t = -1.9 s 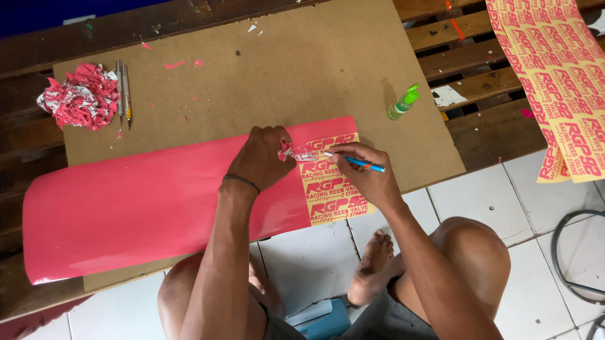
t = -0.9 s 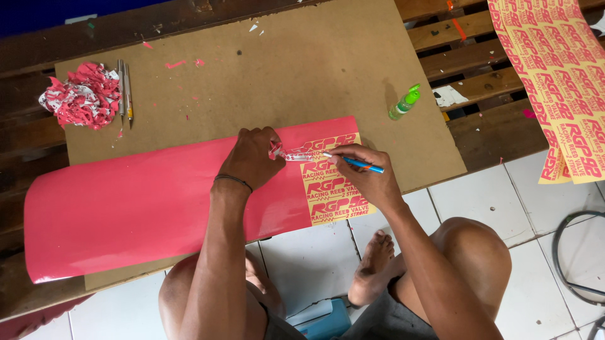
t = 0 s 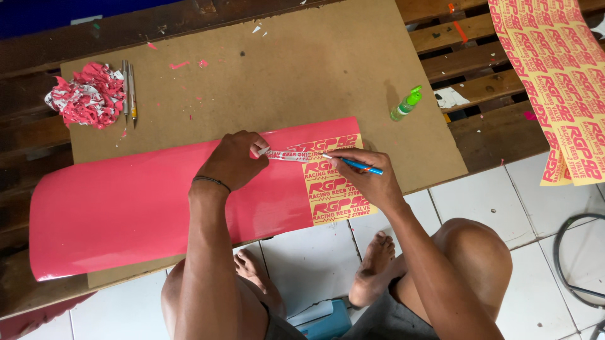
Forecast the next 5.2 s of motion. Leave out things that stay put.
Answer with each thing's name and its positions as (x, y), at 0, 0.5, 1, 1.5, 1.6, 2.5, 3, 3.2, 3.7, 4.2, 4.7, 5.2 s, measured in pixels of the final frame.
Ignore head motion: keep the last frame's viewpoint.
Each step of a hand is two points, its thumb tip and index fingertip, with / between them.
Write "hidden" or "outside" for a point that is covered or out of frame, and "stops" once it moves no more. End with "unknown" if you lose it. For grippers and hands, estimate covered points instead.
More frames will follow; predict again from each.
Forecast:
blue craft knife: (355, 164) (356, 164) (357, 164) (357, 163) (357, 163) (364, 177) (352, 175) (352, 171) (353, 170) (408, 176) (431, 183) (408, 176)
peeled red and white vinyl strip: (284, 155) (279, 153) (274, 148) (272, 142) (274, 139) (192, 126) (50, 90) (67, 89) (68, 87) hidden hidden hidden
left hand: (271, 161)/(266, 154) (256, 156)/(268, 136) (256, 149)/(262, 138) (255, 136)/(264, 135) (257, 133)/(268, 132) (189, 97)/(173, 94) (43, 94)/(40, 88) (73, 103)/(52, 91) (64, 94)/(52, 96) (220, 57)/(214, 38) (354, 187)/(341, 145) (322, 177)/(316, 150)
right hand: (334, 163)/(328, 155) (334, 161)/(327, 156) (334, 161)/(328, 155) (334, 161)/(327, 155) (335, 161)/(327, 155) (341, 174)/(337, 167) (329, 173)/(324, 164) (330, 168)/(325, 159) (330, 167)/(327, 161) (390, 154)/(385, 149) (414, 164)/(409, 156) (388, 163)/(382, 154)

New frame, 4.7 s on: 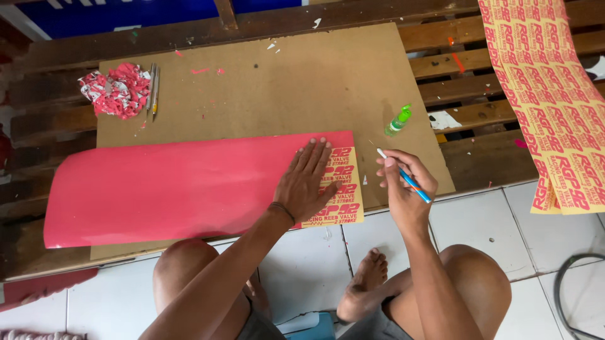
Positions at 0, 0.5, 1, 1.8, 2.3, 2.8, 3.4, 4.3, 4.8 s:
blue craft knife: (406, 177) (386, 172) (372, 165) (370, 162) (369, 163) (366, 160) (363, 155) stops
peeled red and white vinyl strip: hidden hidden hidden (332, 149) (326, 144) (331, 139) (330, 134) (324, 134) (318, 138)
left hand: (341, 185)/(329, 146) (312, 177)/(307, 151) (316, 174)/(312, 160) (338, 152)/(336, 144) (335, 145)/(334, 143) (328, 143)/(326, 142) (321, 138)/(323, 133) (323, 132)/(326, 129) (326, 137)/(321, 137)
right hand: (390, 160)/(386, 152) (367, 159)/(363, 152) (356, 155)/(352, 150) (355, 151)/(351, 147) (355, 151)/(350, 146) (350, 148)/(348, 142) (350, 144)/(347, 139) stops

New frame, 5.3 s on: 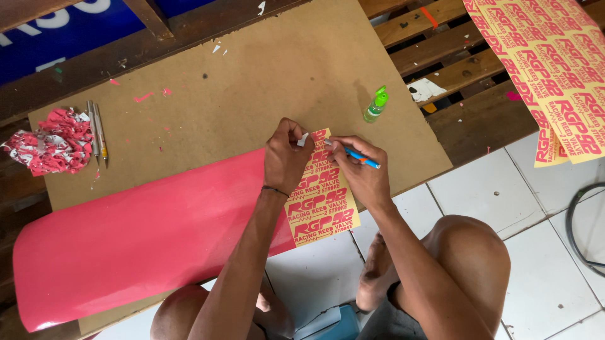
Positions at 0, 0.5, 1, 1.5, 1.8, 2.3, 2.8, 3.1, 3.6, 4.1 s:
peeled red and white vinyl strip: (303, 140) (309, 147) (306, 152) (304, 151) (303, 152) (302, 153) (300, 151) (299, 150) (298, 150) (290, 144)
left hand: (309, 139)/(300, 140) (298, 141)/(301, 132) (303, 141)/(302, 144) (296, 149)/(298, 143) (295, 151)/(298, 147) (293, 155)/(294, 154) (288, 152)/(296, 143) (287, 147)/(291, 146) (286, 141)/(287, 144) (298, 155)/(290, 138)

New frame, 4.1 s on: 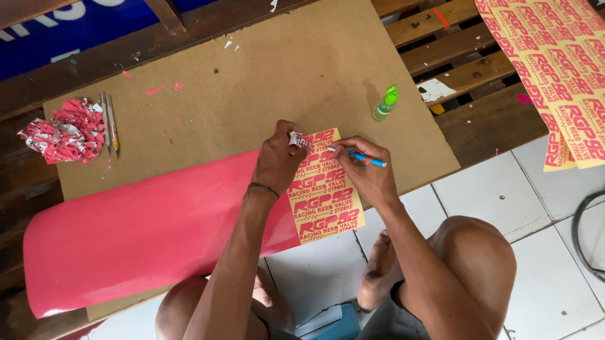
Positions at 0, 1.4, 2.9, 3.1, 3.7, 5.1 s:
peeled red and white vinyl strip: (299, 140) (297, 140) (292, 142) (294, 144) (293, 143) (288, 146)
left hand: (307, 151)/(299, 134) (297, 147)/(295, 135) (304, 149)/(302, 137) (304, 140)/(304, 134) (286, 135)/(284, 126) (280, 142)/(288, 134)
right hand: (336, 148)/(329, 145) (329, 158)/(323, 153) (331, 154)/(325, 149) (332, 150)/(326, 145) (331, 151)/(325, 144) (327, 156)/(323, 147)

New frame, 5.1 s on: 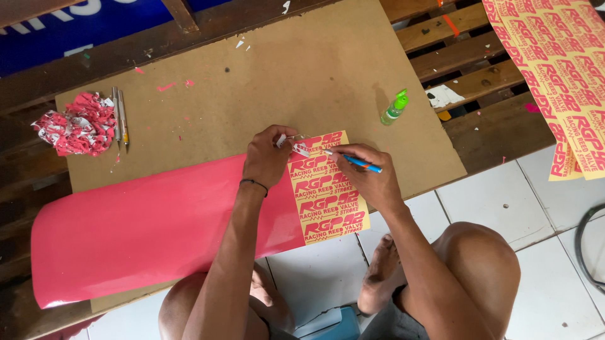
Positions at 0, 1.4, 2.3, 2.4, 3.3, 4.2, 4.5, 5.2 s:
blue craft knife: (354, 161) (347, 156) (346, 154) (347, 155) (347, 158) stops
left hand: (288, 142)/(296, 135) (293, 143)/(291, 141) (294, 143)/(297, 137) (295, 143)/(297, 137) (295, 144)/(298, 137) (282, 148)/(287, 143) stops
right hand: (335, 158)/(332, 150) (326, 150)/(323, 143) (326, 150)/(322, 144) (327, 149)/(324, 142) (323, 153)/(319, 148) (324, 159)/(319, 153) stops

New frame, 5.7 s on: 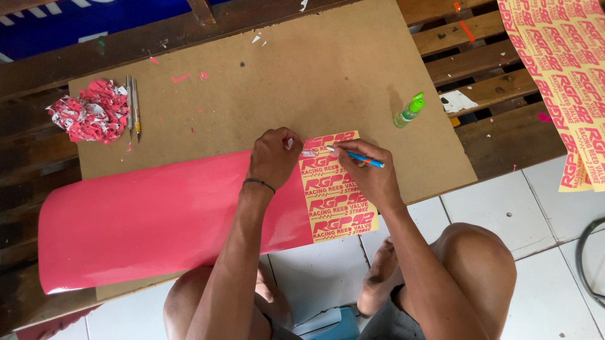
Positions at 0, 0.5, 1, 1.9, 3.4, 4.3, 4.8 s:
left hand: (297, 145)/(299, 146) (295, 142)/(295, 145) (296, 140)/(294, 146) (289, 145)/(295, 144) (286, 138)/(286, 149) (286, 152)/(286, 149) (286, 151)/(288, 147)
right hand: (336, 152)/(332, 146) (338, 152)/(331, 146) (332, 154)/(329, 148) (332, 155)/(327, 149) (332, 158)/(328, 151) (327, 161)/(324, 151) (325, 162)/(322, 150)

